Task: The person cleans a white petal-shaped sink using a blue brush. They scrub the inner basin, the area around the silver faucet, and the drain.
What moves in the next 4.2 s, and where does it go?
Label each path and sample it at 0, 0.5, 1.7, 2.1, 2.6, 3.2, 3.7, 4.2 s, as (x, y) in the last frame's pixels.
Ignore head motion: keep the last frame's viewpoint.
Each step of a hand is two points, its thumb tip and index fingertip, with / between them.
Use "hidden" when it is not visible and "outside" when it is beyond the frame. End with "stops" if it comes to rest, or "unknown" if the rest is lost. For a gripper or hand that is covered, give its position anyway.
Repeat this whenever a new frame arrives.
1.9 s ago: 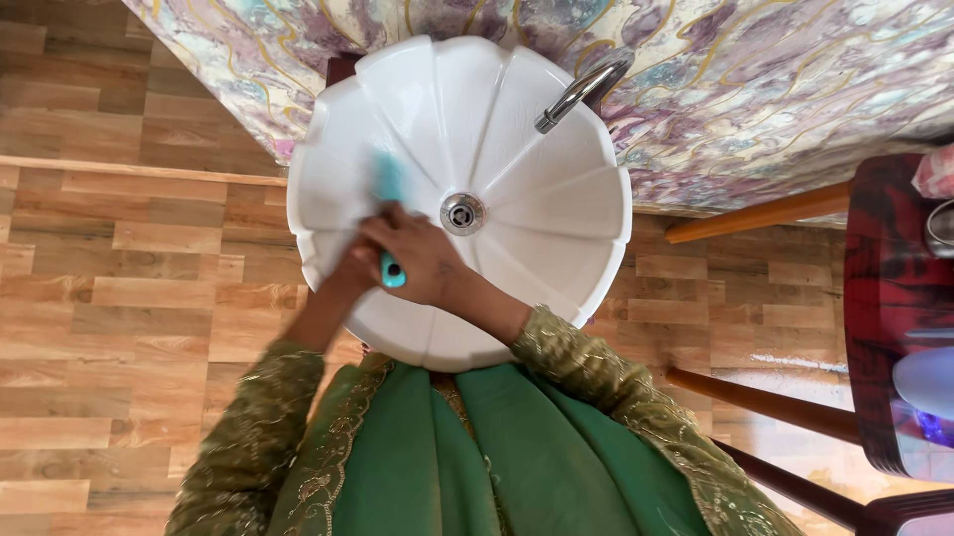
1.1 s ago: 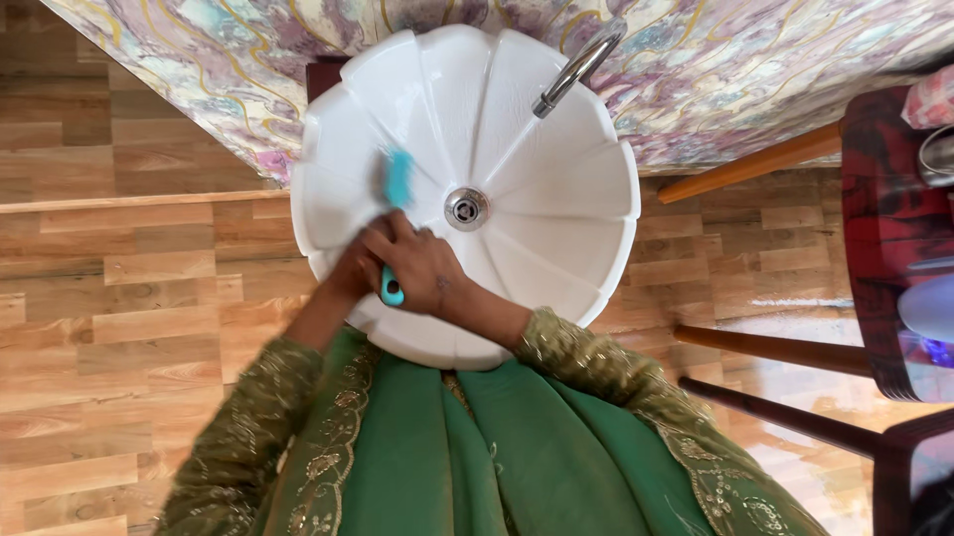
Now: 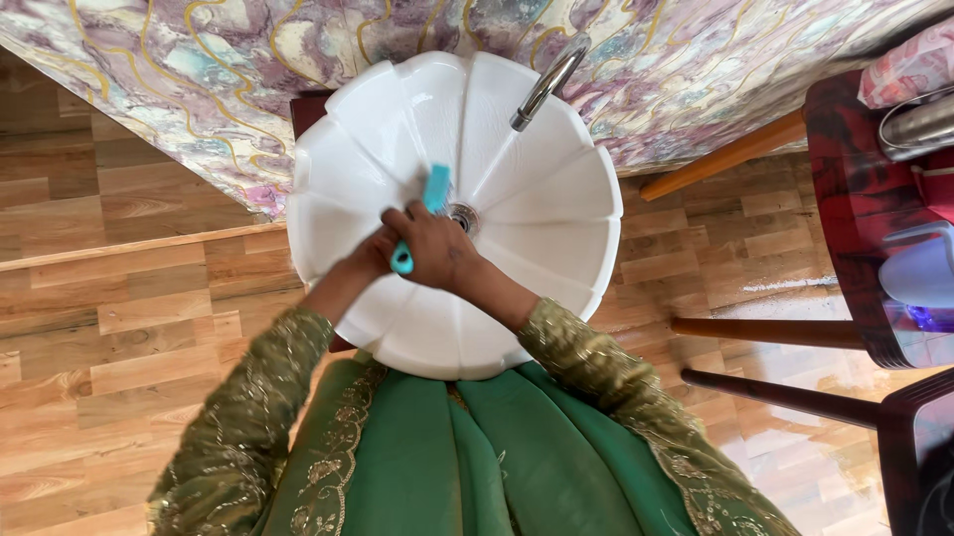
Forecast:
turquoise scrub brush: (425, 213) (435, 193) (562, 286) (553, 302) (492, 308) (482, 308) (483, 306) (481, 314)
left hand: (408, 227)/(417, 212) (447, 230)/(452, 214) (593, 320)/(598, 285) (595, 343)/(598, 309) (540, 332)/(540, 312) (529, 346)/(524, 325) (520, 351)/(521, 321) (513, 338)/(510, 330)
right hand: (388, 248)/(391, 223) (421, 249)/(413, 218) (582, 341)/(584, 330) (563, 355)/(556, 337) (534, 345)/(494, 331) (511, 350)/(484, 316) (502, 353)/(484, 322) (529, 370)/(479, 334)

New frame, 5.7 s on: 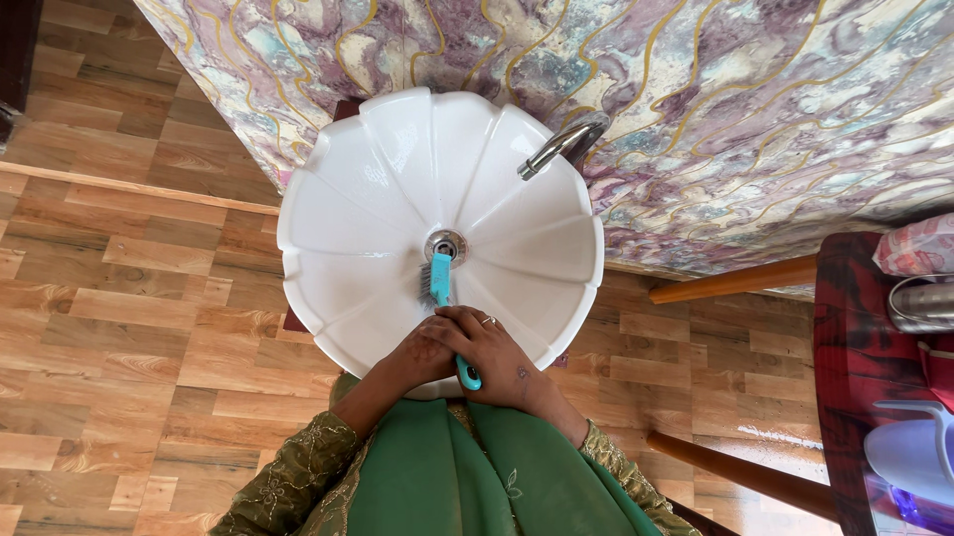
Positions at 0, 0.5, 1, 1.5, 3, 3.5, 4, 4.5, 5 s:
turquoise scrub brush: (446, 311) (443, 311) (442, 311) (448, 331) (437, 309) (400, 300) (373, 290) (380, 294) (387, 279)
left hand: (463, 356)/(468, 340) (465, 359)/(468, 339) (464, 352)/(468, 336) (475, 379)/(486, 353) (460, 345)/(463, 329) (434, 312)/(435, 308) (401, 329)/(417, 320) (405, 346)/(407, 343) (413, 311)/(430, 300)
right hand: (454, 379)/(425, 328) (458, 379)/(426, 330) (448, 381)/(428, 326) (466, 401)/(432, 349) (460, 346)/(430, 304) (437, 338)/(412, 290) (391, 342)/(373, 287) (390, 322)/(389, 272) (406, 335)/(383, 278)

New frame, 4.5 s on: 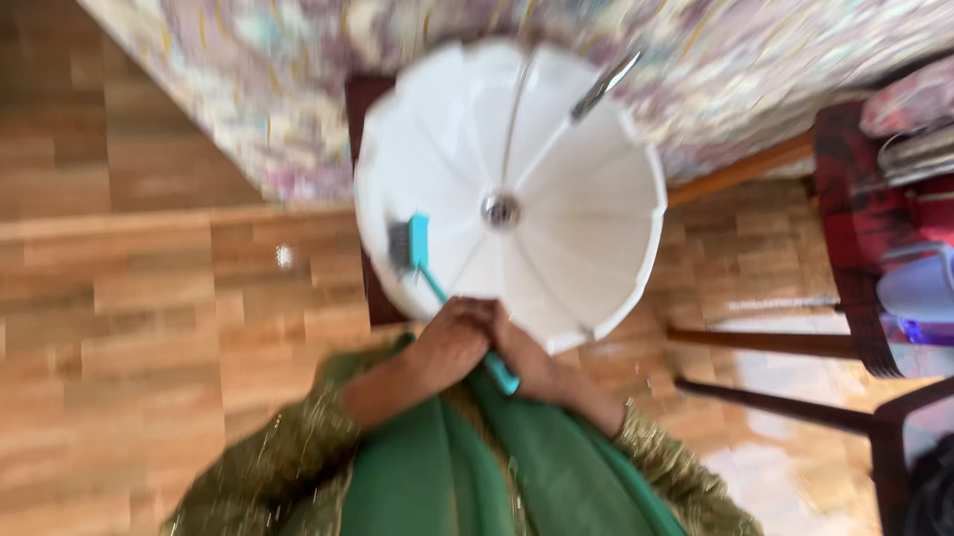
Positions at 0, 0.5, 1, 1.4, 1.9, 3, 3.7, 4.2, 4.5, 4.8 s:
turquoise scrub brush: (446, 302) (454, 288) (471, 312) (492, 279) (527, 301) (552, 255) (528, 186) (510, 200) (472, 198) (475, 257)
left hand: (476, 343)/(477, 339) (480, 310)/(494, 294) (502, 356)/(520, 332) (506, 305)/(507, 288) (551, 337)/(551, 303) (549, 319)/(558, 288) (516, 248)/(525, 223) (524, 282)/(530, 262) (486, 243)/(488, 229) (505, 290)/(505, 276)
right hand: (477, 331)/(466, 284) (499, 339)/(465, 291) (540, 356)/(491, 309) (544, 314)/(484, 272) (570, 337)/(522, 294) (559, 293)/(528, 266) (526, 259)/(501, 238) (523, 257)/(492, 237) (492, 255)/(462, 225) (504, 301)/(473, 276)

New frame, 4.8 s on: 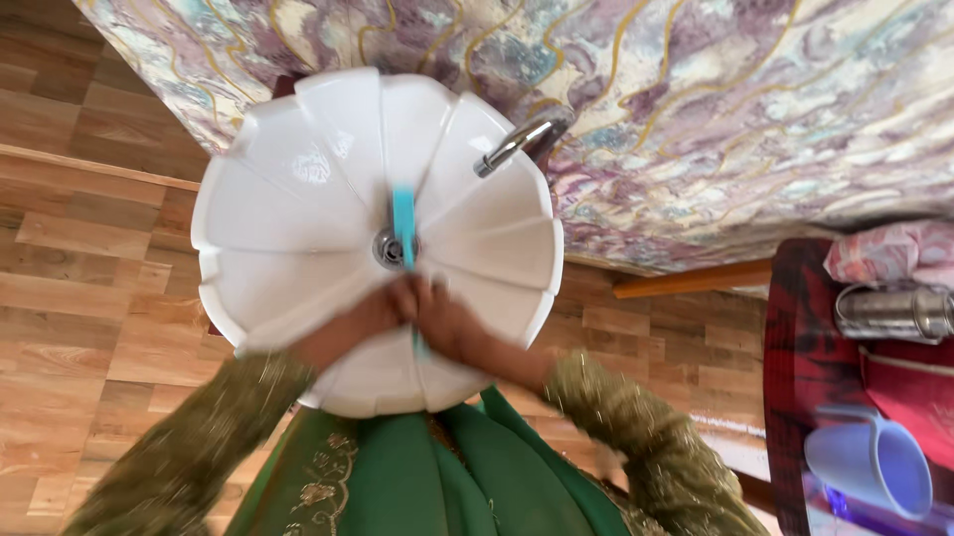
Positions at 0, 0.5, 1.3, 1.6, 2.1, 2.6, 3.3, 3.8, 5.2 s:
turquoise scrub brush: (408, 264) (409, 255) (346, 173) (334, 208) (347, 205) (392, 173) (423, 273) (454, 249) (500, 197)
left hand: (431, 304)/(436, 292) (420, 294)/(429, 282) (377, 223)/(378, 212) (381, 256)/(384, 248) (382, 248)/(386, 237) (401, 231)/(409, 216) (430, 276)/(441, 267) (453, 273)/(465, 263) (526, 243)/(527, 206)
right hand: (422, 313)/(398, 280) (424, 295)/(397, 259) (392, 240)/(348, 201) (382, 256)/(335, 238) (387, 266)/(349, 233) (399, 241)/(378, 206) (428, 316)/(403, 280) (450, 313)/(421, 267) (511, 229)/(480, 200)

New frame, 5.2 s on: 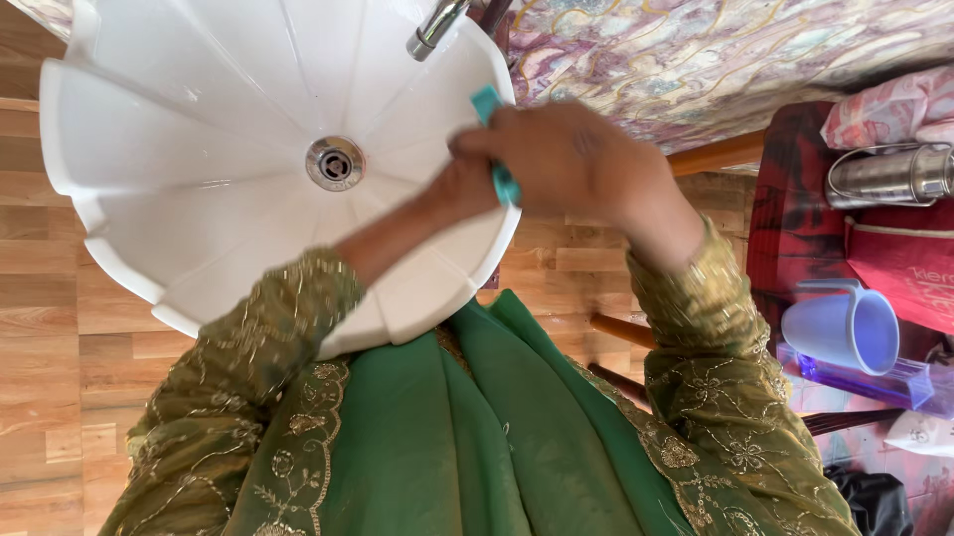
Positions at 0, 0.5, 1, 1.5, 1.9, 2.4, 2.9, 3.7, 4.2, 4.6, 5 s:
turquoise scrub brush: (495, 143) (461, 153) (433, 182) (407, 200) (386, 189) (372, 214) (374, 217) (338, 292) (325, 265) (365, 274) (374, 132)
left hand: (525, 189)/(523, 146) (505, 174)/(500, 152) (480, 200)/(477, 179) (451, 226)/(446, 203) (427, 225)/(425, 198) (418, 246)/(413, 208) (407, 256)/(406, 235) (379, 300)/(365, 283) (356, 287)/(357, 279) (378, 279)/(385, 270) (396, 188)/(406, 176)
right hand: (515, 186)/(475, 154) (499, 182)/(433, 155) (474, 205)/(402, 175) (447, 242)/(390, 213) (409, 237)/(362, 203) (390, 254)/(341, 223) (400, 282)/(345, 230) (393, 361)/(362, 291) (378, 328)/(333, 270) (420, 335)/(379, 279) (402, 212)/(370, 162)

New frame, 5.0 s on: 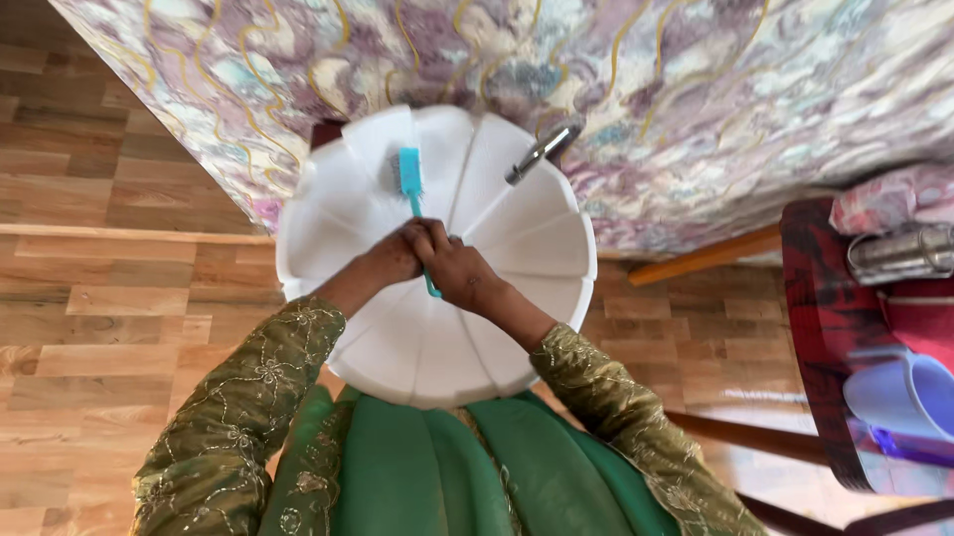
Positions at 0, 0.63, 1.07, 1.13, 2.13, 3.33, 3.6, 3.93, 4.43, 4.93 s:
turquoise scrub brush: (417, 217) (440, 267) (447, 232) (448, 266) (513, 234) (518, 302) (472, 271) (459, 335) (430, 345) (407, 330)
left hand: (433, 262)/(441, 252) (452, 304)/(454, 296) (460, 281)/(467, 272) (461, 308)/(469, 298) (512, 272)/(523, 257) (536, 337)/(537, 314) (501, 309)/(501, 301) (480, 371)/(489, 354) (459, 384)/(471, 357) (429, 372)/(441, 351)
right hand: (439, 275)/(416, 236) (448, 307)/(426, 273) (460, 281)/(441, 248) (463, 307)/(444, 278) (499, 277)/(477, 241) (548, 337)/(509, 288) (505, 310)/(472, 269) (502, 374)/(469, 322) (464, 386)/(416, 347) (450, 380)/(399, 329)

